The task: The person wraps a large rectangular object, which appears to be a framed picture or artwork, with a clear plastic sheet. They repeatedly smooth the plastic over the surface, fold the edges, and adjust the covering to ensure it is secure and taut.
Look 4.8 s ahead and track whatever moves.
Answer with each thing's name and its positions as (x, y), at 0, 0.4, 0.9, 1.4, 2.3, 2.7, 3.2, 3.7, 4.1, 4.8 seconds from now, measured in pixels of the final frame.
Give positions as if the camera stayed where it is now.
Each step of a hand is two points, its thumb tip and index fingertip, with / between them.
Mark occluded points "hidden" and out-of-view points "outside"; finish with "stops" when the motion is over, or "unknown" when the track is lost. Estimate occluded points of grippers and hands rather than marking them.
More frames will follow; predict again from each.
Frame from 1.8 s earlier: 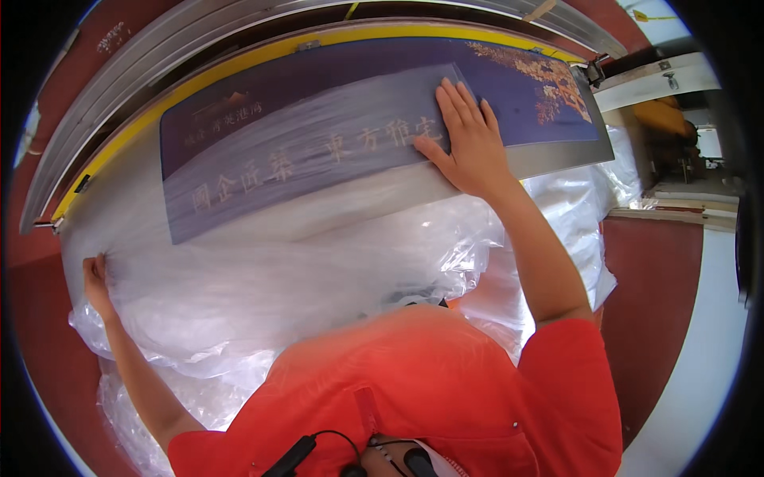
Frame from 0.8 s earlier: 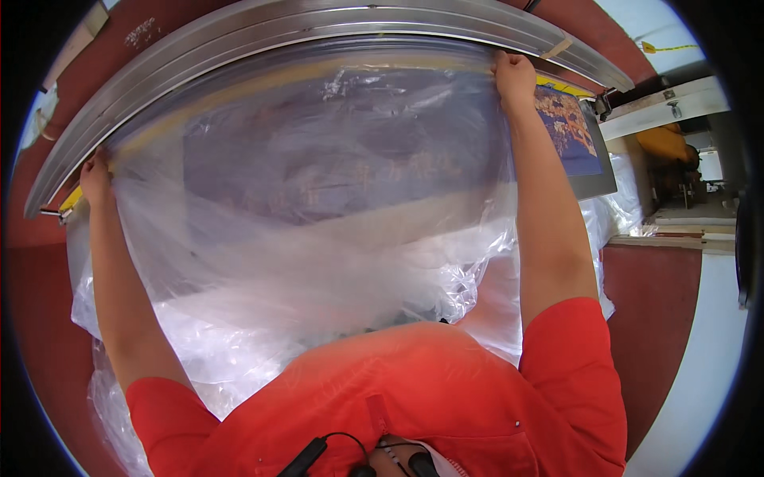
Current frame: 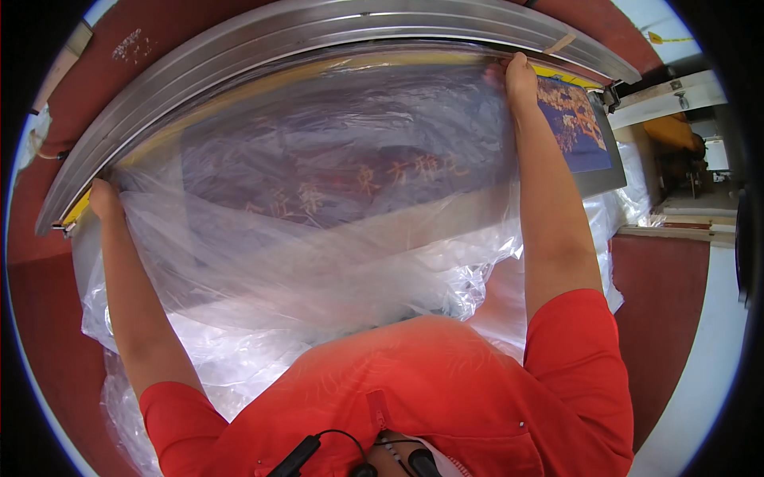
clear plastic sheet: (316, 197) (291, 215) (316, 247) (347, 263) hidden hidden hidden hidden hidden hidden
clear plastic sheet: hidden hidden hidden hidden (551, 283) (561, 265) (578, 279) (532, 293) (477, 210) (333, 202)
left hand: (110, 181)/(102, 185) (90, 171)/(98, 173) (243, 366)/(237, 359) (250, 362)/(248, 355) (424, 183)/(439, 138) (425, 144)/(439, 116) (463, 204)/(486, 159) (330, 355)/(323, 343) (127, 321)/(115, 292) (67, 300)/(55, 293)
right hand: (518, 57)/(498, 62) (527, 50)/(506, 60) (540, 159)/(550, 139) (541, 164)/(548, 143) (523, 320)/(540, 317) (539, 254)/(538, 248) (470, 291)/(468, 284) (612, 267)/(613, 262) (584, 129)/(595, 124) (555, 139)/(563, 126)

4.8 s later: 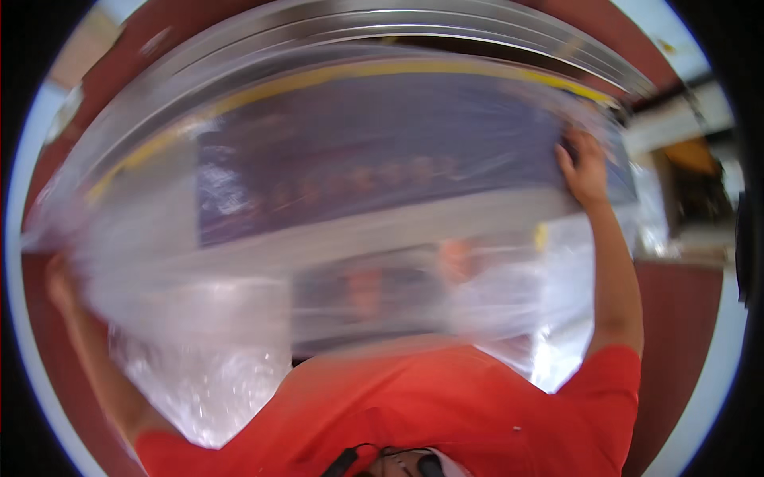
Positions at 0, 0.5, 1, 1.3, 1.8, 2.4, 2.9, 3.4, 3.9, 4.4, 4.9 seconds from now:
clear plastic sheet: (334, 203) (291, 256) (401, 203) (412, 217) (436, 254) (428, 218) (477, 240) (380, 270) hidden hidden hidden
clear plastic sheet: hidden hidden hidden hidden hidden (561, 360) (568, 358) (569, 361) (210, 270) (268, 269) (262, 238)
left hand: (81, 272)/(70, 263) (141, 229)/(124, 222) (116, 226)/(114, 215) (118, 224)/(113, 215) (216, 214)/(210, 168) (214, 208)/(216, 175) (343, 194)/(360, 161) (435, 392)/(435, 376) (48, 322)/(51, 302) (134, 275)/(125, 271) (127, 202)/(122, 206)
right hand: (562, 150)/(570, 137) (607, 173)/(611, 161) (592, 147)/(597, 127) (581, 135)/(597, 124) (629, 289)/(631, 293) (534, 384)/(544, 374) (540, 358)/(539, 359) (725, 272)/(723, 249) (418, 95)/(433, 97) (424, 130)/(441, 132) (424, 128)/(441, 134)

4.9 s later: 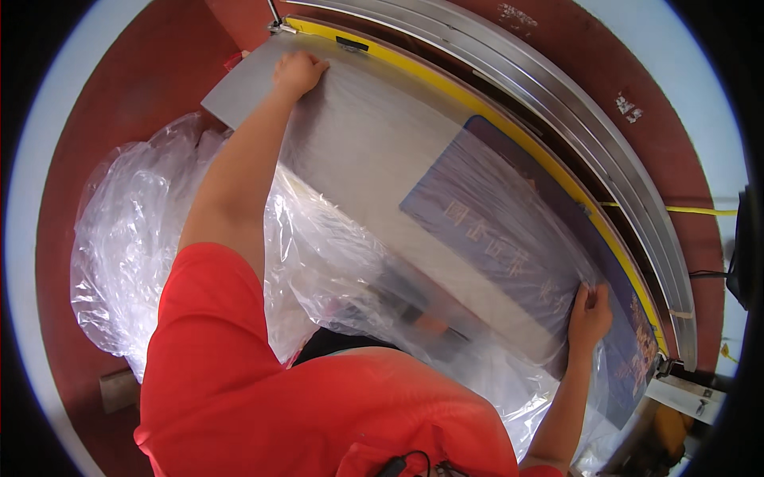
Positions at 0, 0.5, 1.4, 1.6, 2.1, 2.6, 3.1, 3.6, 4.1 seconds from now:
clear plastic sheet: (424, 233) (419, 236) (502, 350) (502, 342) (511, 330) (509, 275) (501, 269) (502, 271) (506, 310)
left hand: (322, 63)/(312, 60) (324, 57)/(317, 63) (269, 63)/(261, 65) (252, 65)/(245, 65) (202, 59)/(202, 49) (313, 24)/(299, 26) (300, 33)/(292, 34) (304, 19)/(306, 24) (543, 150)/(538, 140)
right hand: (589, 286)/(592, 299) (583, 295)/(586, 305) (607, 388)/(627, 385) (602, 358)/(620, 348) (644, 353)/(642, 353) (662, 314)/(656, 321) (659, 326)/(653, 325) (654, 305)/(649, 308) (626, 305)/(624, 302)

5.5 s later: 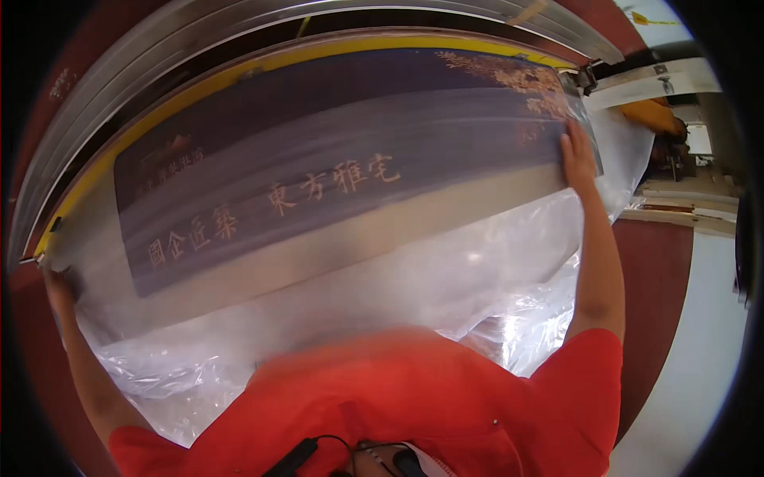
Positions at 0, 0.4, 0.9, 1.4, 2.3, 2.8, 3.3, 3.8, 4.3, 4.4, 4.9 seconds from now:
clear plastic sheet: (346, 238) (255, 269) (196, 322) (198, 312) (327, 256) (339, 233) (332, 239) (306, 219) (280, 204) stops
left hand: (56, 267)/(53, 260) (66, 273)/(61, 272) (63, 269)/(64, 272) (62, 263)/(63, 266) (62, 267)/(59, 269) (61, 274)/(61, 279) (44, 322)/(44, 312) (46, 268)/(45, 272) (58, 232)/(53, 241) (55, 237)/(52, 246) (41, 235)/(45, 231)
right hand: (559, 138)/(568, 119) (533, 91)/(534, 76) (218, 167)/(218, 134) (149, 363)/(139, 335) unknown

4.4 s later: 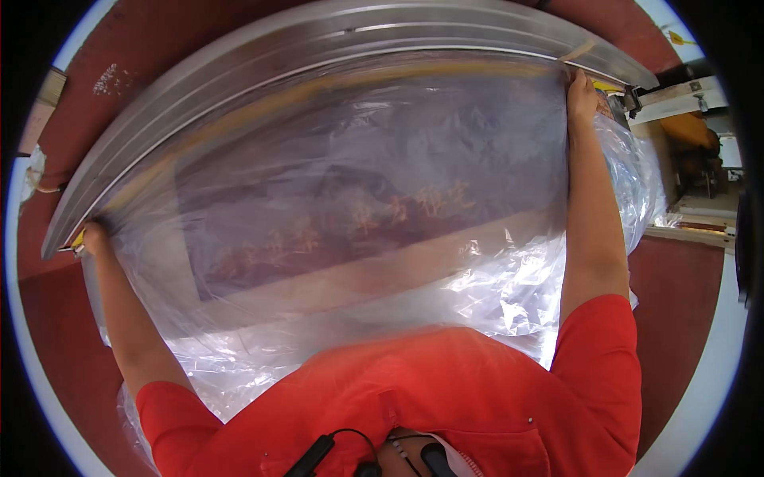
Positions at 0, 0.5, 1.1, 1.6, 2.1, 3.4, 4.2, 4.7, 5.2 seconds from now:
clear plastic sheet: (346, 215) (350, 218) (408, 242) (424, 269) (418, 255) (279, 311) (400, 263) (394, 253) (401, 263)
left hand: (94, 223)/(89, 231) (78, 221)/(83, 217) (371, 91)/(351, 88) (126, 283)/(128, 279) (98, 243)/(97, 246) (110, 244)/(108, 246) (106, 242)/(105, 245) (103, 264)/(103, 268) (103, 277)/(102, 279)
right hand: (573, 69)/(571, 72) (553, 66)/(555, 70) (487, 102)/(484, 103) (446, 221)/(452, 211) (713, 173)/(714, 158) (216, 423)/(225, 414) (608, 249)/(612, 259) (508, 185)/(533, 143) (540, 164)/(569, 137)

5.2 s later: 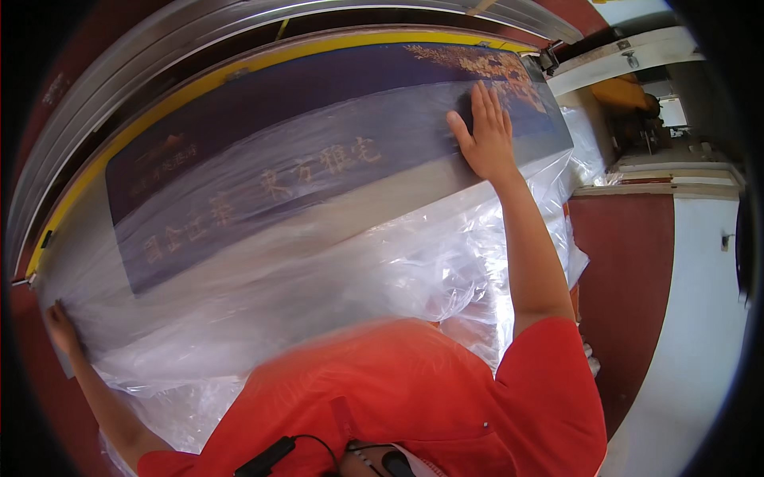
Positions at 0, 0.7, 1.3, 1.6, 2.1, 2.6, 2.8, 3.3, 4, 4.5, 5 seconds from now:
clear plastic sheet: (322, 238) (308, 221) (286, 187) (285, 192) (284, 194) (329, 257) (353, 242) (398, 226) (399, 227) (336, 237) (355, 189)
left hand: (55, 305)/(55, 308) (30, 323)/(31, 319) (34, 249)/(34, 251) (39, 261)/(37, 266) (23, 259)/(29, 258) (82, 195)/(81, 187) (354, 107)/(342, 98) (411, 97)/(397, 92) (433, 104)/(423, 99) (70, 391)/(65, 386) (53, 269)/(50, 268)
right hand: (450, 121)/(479, 93) (492, 72)/(492, 79) (469, 32)/(476, 44) (490, 37)/(487, 43) (472, 14)/(470, 16) (324, 229)/(317, 160) (333, 229)/(327, 172) (393, 241)/(393, 210) (413, 238)/(407, 209) (316, 179)/(321, 157) (685, 100)/(700, 86)

